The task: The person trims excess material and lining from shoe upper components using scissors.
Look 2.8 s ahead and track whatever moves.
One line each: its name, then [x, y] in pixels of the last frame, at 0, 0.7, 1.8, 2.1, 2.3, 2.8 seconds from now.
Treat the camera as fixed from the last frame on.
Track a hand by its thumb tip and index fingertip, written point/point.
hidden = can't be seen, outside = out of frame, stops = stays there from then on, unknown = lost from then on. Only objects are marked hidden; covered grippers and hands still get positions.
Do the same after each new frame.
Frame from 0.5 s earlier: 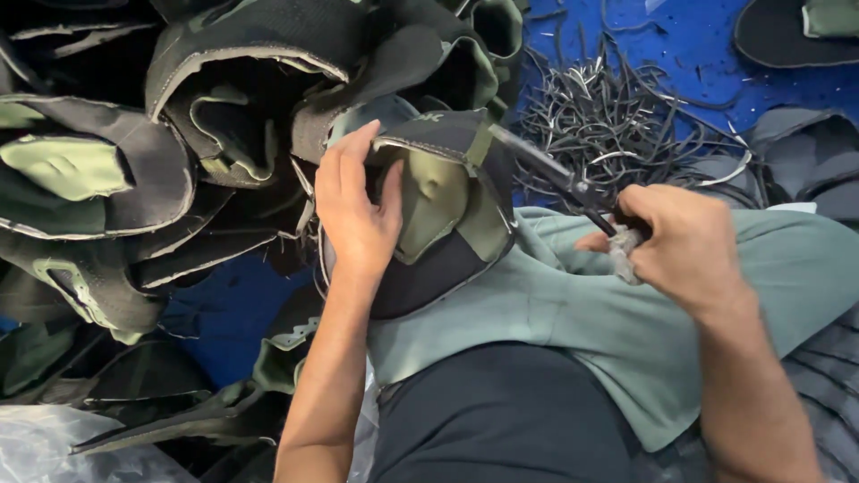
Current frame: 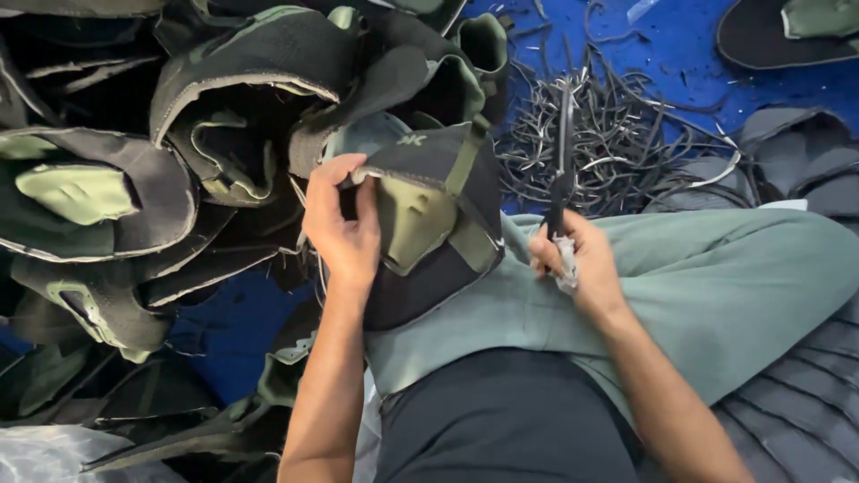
black and green shoe upper: [409, 219] [397, 220] [399, 219] [417, 168] [443, 199] [422, 197]
scissors with cloth-wrapped handle: [561, 188] [522, 206] [536, 210] [577, 189] [567, 161] [576, 185]
left hand: [365, 179]/[354, 162] [354, 162]/[341, 149] [350, 163]/[337, 150] [320, 222]/[283, 205] [402, 293]/[397, 304] [391, 246]/[353, 199]
right hand: [527, 245]/[541, 247] [513, 259]/[553, 235] [528, 253]/[557, 243] [558, 253]/[550, 250] [540, 204]/[526, 200] [533, 240]/[526, 210]

